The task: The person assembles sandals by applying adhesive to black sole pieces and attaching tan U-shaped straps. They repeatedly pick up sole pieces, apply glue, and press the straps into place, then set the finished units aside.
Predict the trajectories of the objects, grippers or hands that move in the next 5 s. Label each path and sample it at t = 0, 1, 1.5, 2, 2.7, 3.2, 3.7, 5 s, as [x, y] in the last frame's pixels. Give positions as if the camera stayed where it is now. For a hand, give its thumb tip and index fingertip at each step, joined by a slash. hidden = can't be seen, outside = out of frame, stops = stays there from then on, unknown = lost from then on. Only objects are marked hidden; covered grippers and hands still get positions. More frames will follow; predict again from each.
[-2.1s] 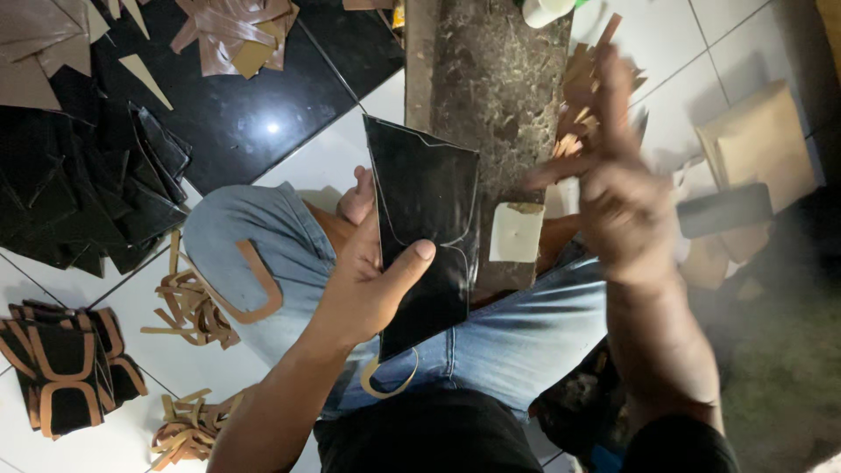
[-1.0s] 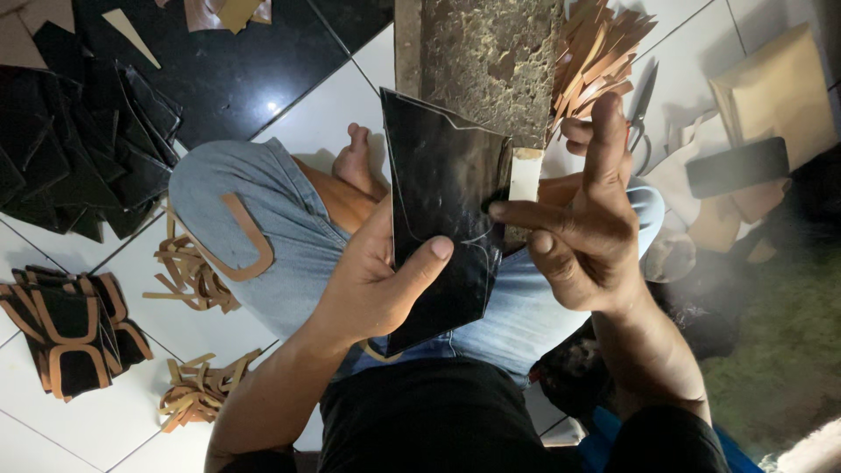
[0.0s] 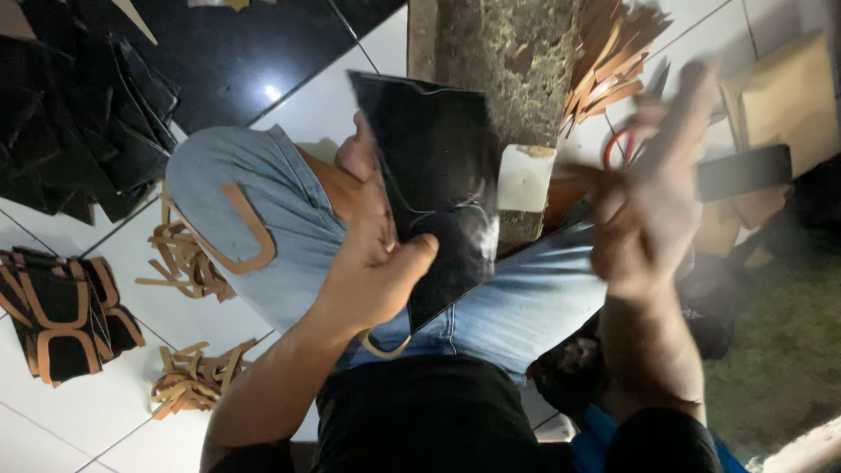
black sole piece: [434, 194] [399, 149] [423, 154] [446, 204] [448, 214] [443, 207] [427, 195] [415, 221]
left hand: [432, 247]/[415, 151] [415, 219]/[363, 122] [421, 221]/[389, 128] [432, 282]/[432, 185] [437, 291]/[431, 195] [432, 278]/[417, 181] [426, 259]/[377, 159] [414, 286]/[399, 203]
right hand: [606, 187]/[566, 167] outside [685, 71]/[677, 43] [505, 256]/[476, 237] [520, 279]/[489, 255] [519, 311]/[491, 286] [524, 341]/[507, 297] outside

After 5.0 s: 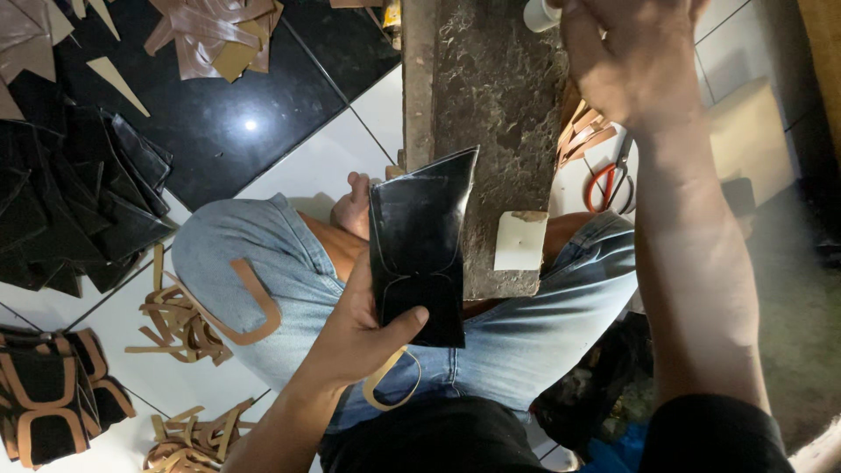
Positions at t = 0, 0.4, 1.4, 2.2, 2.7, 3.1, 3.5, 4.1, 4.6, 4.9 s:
black sole piece: [420, 252] [424, 232] [457, 273] [467, 286] [475, 282] [471, 282] [467, 274] [439, 261] [422, 242] [417, 238]
left hand: [422, 314]/[405, 236] [428, 293]/[404, 208] [449, 334]/[450, 259] [453, 350]/[446, 262] [463, 351]/[455, 263] [462, 350]/[451, 256] [460, 343]/[442, 245] [445, 318]/[387, 222] [434, 290]/[396, 218] [435, 288]/[388, 217]
right hand: [600, 24]/[575, 26] [621, 36]/[596, 26] [575, 226]/[529, 202] [542, 316]/[506, 286] [517, 332]/[488, 304] [519, 328]/[489, 303] [528, 336]/[499, 307] [531, 355]/[503, 324] [531, 375]/[511, 345] [529, 353]/[510, 321]

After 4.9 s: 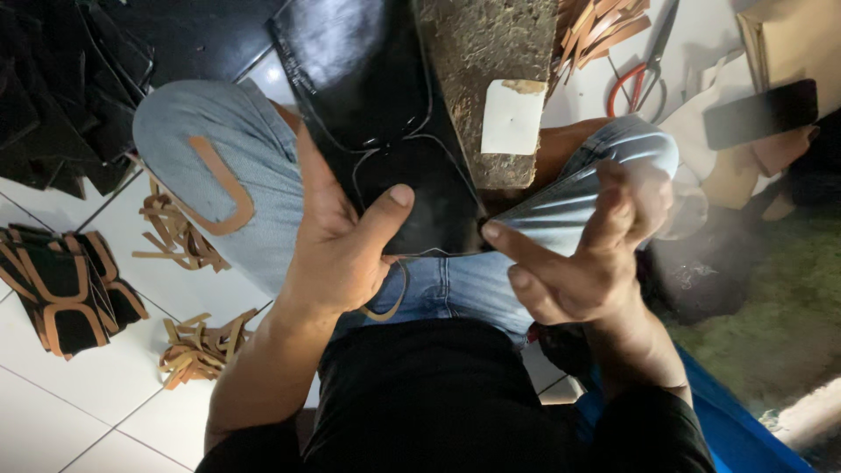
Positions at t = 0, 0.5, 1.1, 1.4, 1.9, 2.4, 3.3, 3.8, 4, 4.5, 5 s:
black sole piece: [378, 121] [401, 117] [457, 77] stops
tan U-shaped strap: [381, 315] [381, 315] [381, 315] [380, 309] [381, 289] [425, 260] [462, 259] [475, 220] [452, 239] [336, 272] [336, 272]
tan U-shaped strap: [235, 222] [235, 222] [235, 222] [235, 222] [235, 222] [235, 222] [235, 222] [235, 222] [235, 222] [241, 232] [309, 235]
left hand: [406, 190]/[349, 100] [425, 189]/[348, 97] [387, 269]/[370, 237] [370, 289]/[362, 274] [376, 322]/[379, 302] [387, 244]/[425, 227] [447, 282]/[463, 255] [452, 241]/[451, 199] [428, 271]/[433, 234] [253, 255]/[223, 237] [325, 259]/[304, 244]
right hand: [515, 272]/[497, 238] [570, 262]/[551, 219] [479, 277]/[497, 242] [402, 294]/[425, 236] [451, 269]/[487, 219] [490, 256]/[557, 191] [498, 256]/[599, 234] [516, 234]/[568, 166] [496, 248]/[537, 175] [428, 274]/[438, 214] [425, 277]/[422, 223]

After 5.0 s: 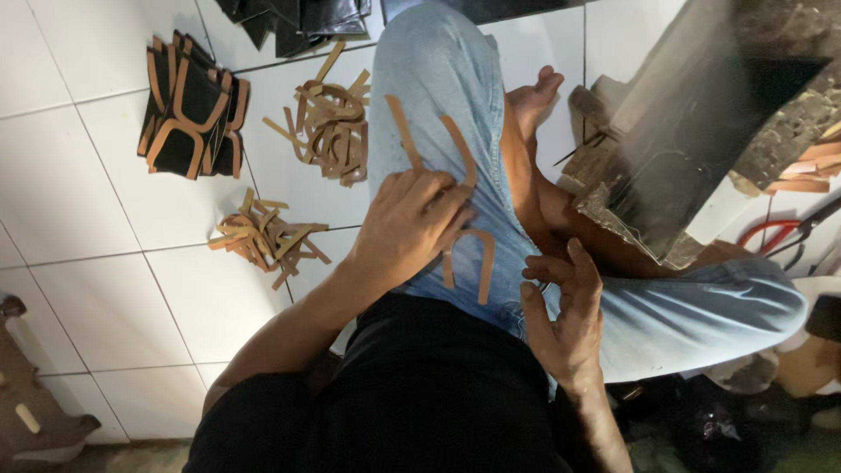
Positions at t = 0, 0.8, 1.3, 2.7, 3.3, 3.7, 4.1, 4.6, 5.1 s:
tan U-shaped strap: [457, 191] [504, 162] [542, 140] [473, 275] stops
tan U-shaped strap: hidden hidden hidden hidden [510, 210] [543, 206] [516, 160] [430, 132] [430, 138]
tan U-shaped strap: hidden hidden hidden hidden [540, 205] [560, 195] [535, 180] [639, 205] [609, 271]
left hand: [463, 220]/[461, 196] [447, 176]/[477, 143] [488, 155]/[513, 151] [303, 98]/[303, 90] [476, 212]/[490, 202] [525, 226]/[547, 222] [484, 192]/[504, 181] [429, 171]/[426, 126] [570, 239]/[596, 219]
right hand: [529, 289]/[576, 242] [468, 178]/[519, 133] [562, 215]/[562, 184] [531, 281]/[577, 237] [498, 268]/[622, 255] [529, 239]/[670, 246] [555, 222]/[664, 203] [674, 238]/[763, 193] [677, 348]/[662, 332]

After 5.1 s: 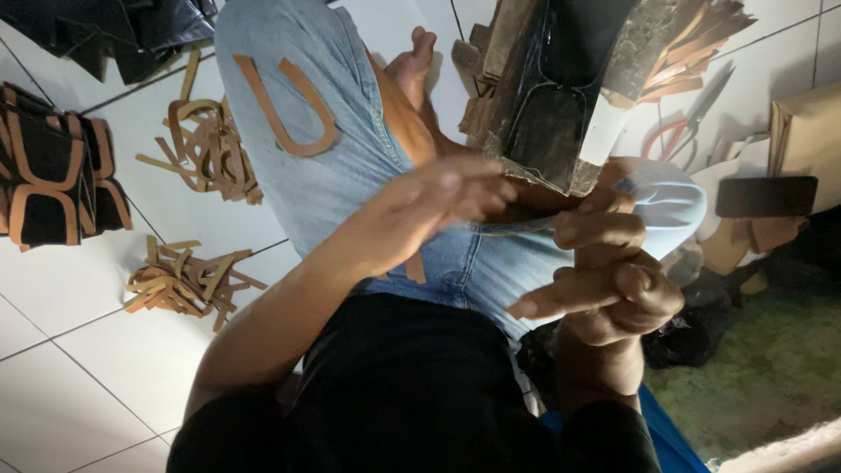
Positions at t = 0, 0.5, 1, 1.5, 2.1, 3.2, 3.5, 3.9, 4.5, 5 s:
tan U-shaped strap: [519, 223] [539, 190] [553, 175] [572, 96] [562, 83] [563, 92] [561, 94] [566, 91] [568, 81] [581, 87]
left hand: [476, 203]/[499, 174] [508, 196]/[531, 175] [517, 173]/[523, 163] [539, 116]/[534, 109] [539, 108]/[529, 98] [536, 103]/[573, 86] [543, 101]/[574, 89] [550, 103]/[581, 87] [559, 131]/[579, 110] [566, 142]/[586, 131]
right hand: [596, 277]/[575, 269] [589, 223]/[650, 131] [578, 188]/[642, 117] [604, 119]/[672, 61] [579, 107]/[656, 52] [586, 162]/[647, 118] [572, 168]/[634, 125] [579, 163]/[640, 119] [580, 176]/[645, 135] [575, 167]/[649, 126]

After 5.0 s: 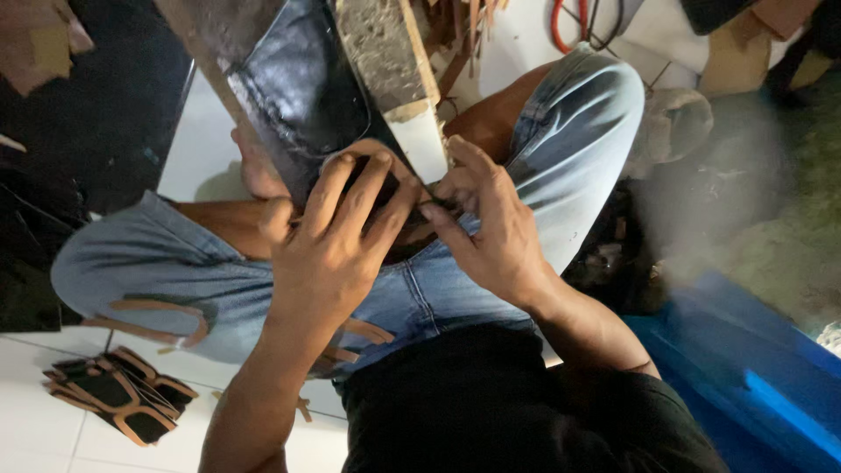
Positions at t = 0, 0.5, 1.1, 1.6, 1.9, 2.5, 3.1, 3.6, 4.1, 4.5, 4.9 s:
tan U-shaped strap: [367, 147] [363, 135] [356, 146] [359, 143] [350, 143] [341, 174] [339, 174] [332, 169] [331, 176] [340, 169] [344, 162]
left hand: [393, 206]/[404, 185] [386, 200]/[401, 175] [383, 216]/[396, 183] [383, 215]/[398, 179] [347, 215]/[339, 190] [342, 246]/[331, 231] [346, 245]/[338, 229] [335, 240]/[318, 221] [344, 250]/[325, 213] [339, 233]/[326, 202] [336, 233]/[330, 207]
right hand: [428, 212]/[462, 138] [459, 202]/[483, 137] [433, 225]/[437, 181] [430, 223]/[436, 175] [446, 212]/[468, 165] [376, 203]/[345, 164] [366, 198]/[324, 163] [371, 248]/[340, 231] [375, 247]/[339, 244] [374, 254]/[341, 241] [377, 241]/[363, 218]

